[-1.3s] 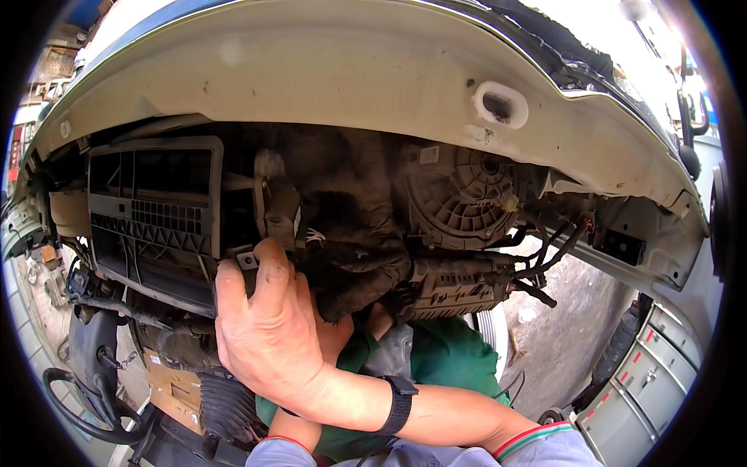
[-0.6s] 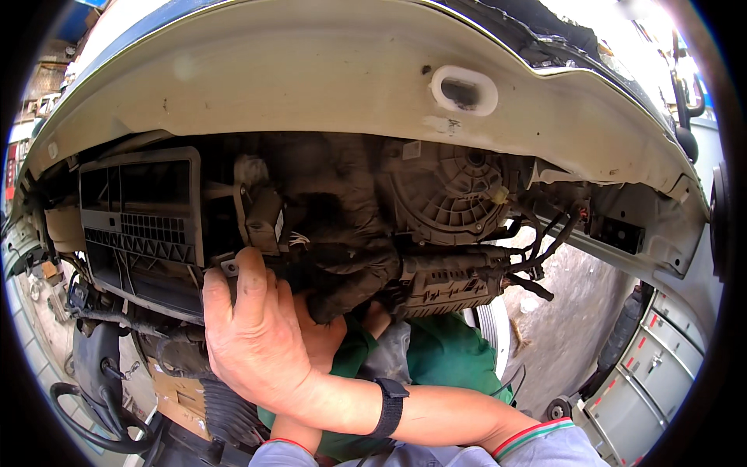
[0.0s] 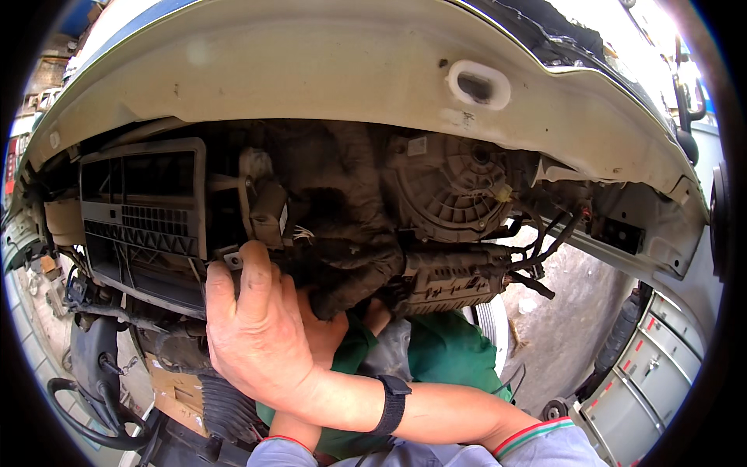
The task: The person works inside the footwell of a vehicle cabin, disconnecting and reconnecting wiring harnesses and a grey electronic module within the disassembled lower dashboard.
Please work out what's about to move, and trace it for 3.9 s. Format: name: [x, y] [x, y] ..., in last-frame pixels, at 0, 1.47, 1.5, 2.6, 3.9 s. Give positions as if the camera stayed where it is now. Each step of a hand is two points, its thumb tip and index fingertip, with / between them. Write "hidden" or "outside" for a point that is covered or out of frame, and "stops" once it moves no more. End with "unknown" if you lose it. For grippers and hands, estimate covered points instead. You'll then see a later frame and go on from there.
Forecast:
grey ribbed electronic module (fuse box): [452, 281] [452, 281] [452, 281] [470, 295] [528, 288]
left hand: [315, 296]/[272, 265] [371, 259]/[367, 243] [362, 255]/[360, 240] [380, 265]/[412, 237] [367, 269]/[364, 234]
right hand: [226, 302]/[227, 263] [558, 251]/[551, 248] [552, 247]/[545, 245] [562, 264]/[543, 251] [605, 303]/[590, 237]

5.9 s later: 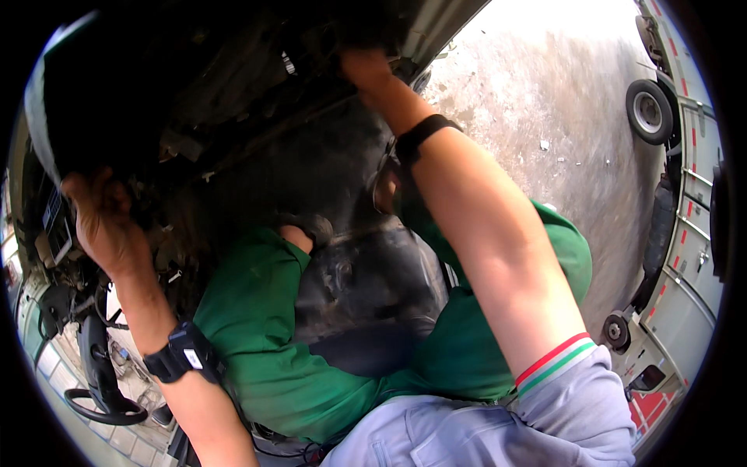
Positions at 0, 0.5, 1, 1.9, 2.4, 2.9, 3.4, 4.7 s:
grey ribbed electronic module (fuse box): [88, 99] [69, 138] [53, 159] [39, 138] stops
left hand: [70, 185]/[91, 164] [54, 220]/[73, 191] [51, 233]/[70, 206] [47, 225]/[85, 191] [48, 228]/[85, 195] [47, 229]/[85, 194] [55, 217]/[91, 188] [54, 222]/[89, 193]
right hand: [333, 53]/[329, 47] [300, 34]/[296, 42] [297, 33]/[289, 38] [302, 56]/[295, 44] [303, 52]/[301, 40] [301, 58]/[296, 49] [293, 70]/[290, 61] [297, 50]/[290, 48]

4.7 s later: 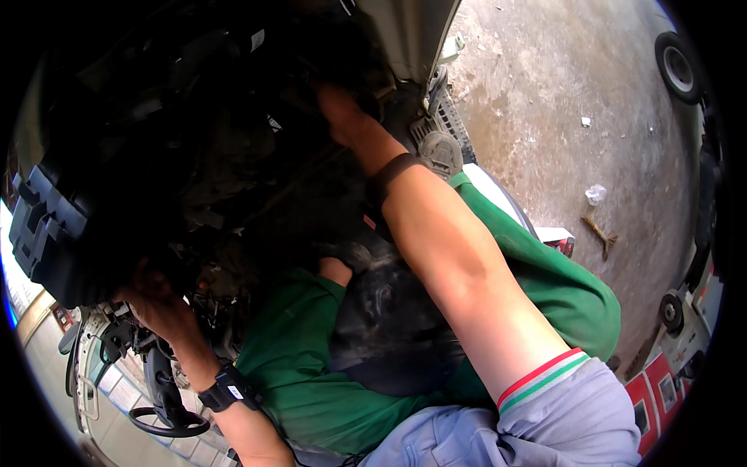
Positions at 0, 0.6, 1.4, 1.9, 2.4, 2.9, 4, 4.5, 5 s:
grey ribbed electronic module (fuse box): [79, 231] [77, 236] [100, 222] [115, 233] [118, 246] [119, 237] [110, 231] [101, 202] [100, 237]
left hand: [112, 294]/[139, 259] [117, 298]/[137, 261] [116, 257]/[135, 234] [122, 245]/[140, 227] [123, 247]/[140, 227] [126, 246]/[142, 228] [117, 241]/[136, 235] [117, 248]/[131, 242] [101, 258]/[115, 251]
right hand: [308, 79]/[304, 75] [319, 79]/[309, 81] [315, 128]/[322, 125] [308, 155]/[322, 124] [310, 141]/[335, 115] [339, 171]/[330, 136] [282, 143]/[302, 112] [296, 334]/[293, 328] [312, 333]/[311, 330]

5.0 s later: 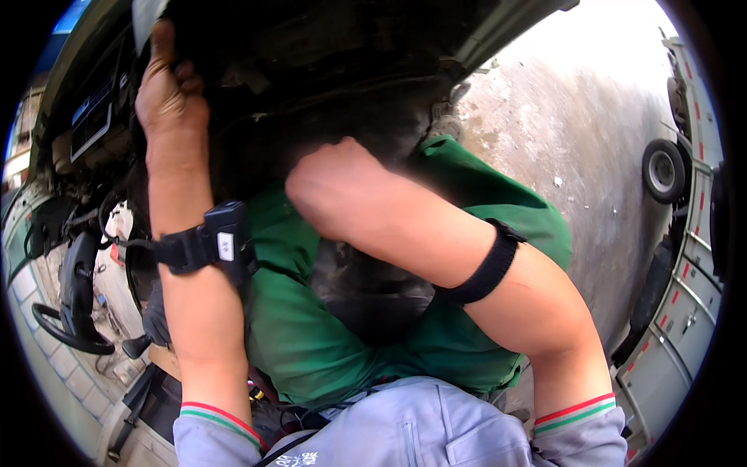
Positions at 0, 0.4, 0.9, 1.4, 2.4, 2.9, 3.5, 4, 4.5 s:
grey ribbed electronic module (fuse box): [169, 14] [254, 24] outside outside outside outside outside outside outside
left hand: [155, 30]/[163, 42] [197, 8]/[201, 30] [305, 106]/[285, 109] [341, 237]/[345, 209] [316, 242]/[324, 214] [318, 242]/[324, 214] [343, 151]/[348, 157] [291, 83]/[296, 77] unknown
right hand: [328, 209]/[327, 207] outside outside outside outside outside outside outside outside

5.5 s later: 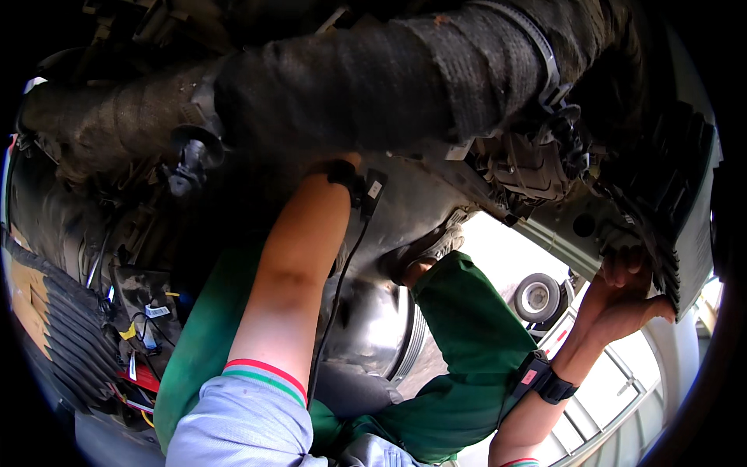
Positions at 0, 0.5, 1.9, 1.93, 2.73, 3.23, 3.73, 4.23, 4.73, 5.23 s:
grey ribbed electronic module (fuse box): [671, 210] [671, 223] [669, 231] [669, 232] [658, 202] [666, 211] [647, 200] [604, 201] [559, 195] [568, 188]
right hand: [675, 325]/[645, 233] [675, 326]/[645, 235] [672, 326]/[644, 233] [673, 325]/[645, 232] [669, 282]/[633, 224] [664, 276]/[621, 231] [636, 252]/[602, 229] [620, 239]/[589, 223] [562, 227]/[552, 220] [573, 220]/[566, 211]

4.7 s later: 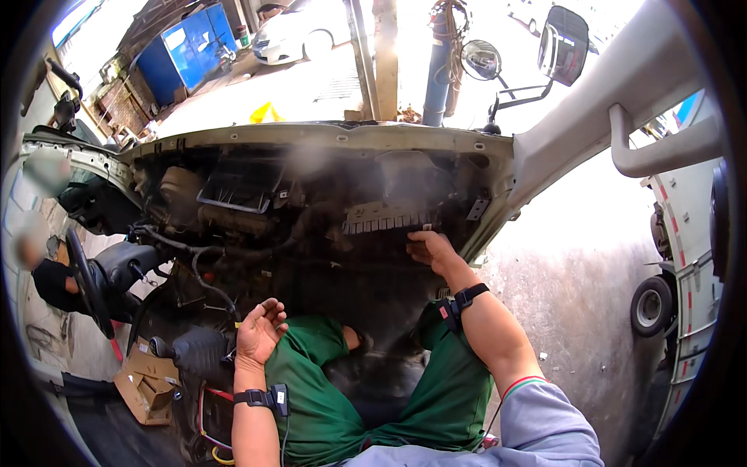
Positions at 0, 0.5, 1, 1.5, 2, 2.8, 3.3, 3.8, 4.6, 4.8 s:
grey ribbed electronic module (fuse box): [389, 226] [385, 221] [379, 221] [369, 220] [372, 237] [371, 235] [372, 230] [373, 227] [374, 211] [375, 208]
right hand: [410, 234]/[411, 237] [410, 227]/[413, 227] [410, 215]/[409, 220] [394, 227]/[405, 235] [395, 247]/[396, 257] [390, 249]/[397, 256] [394, 244]/[397, 246] [404, 233]/[397, 245] [403, 223]/[397, 230] [401, 219]/[396, 230]

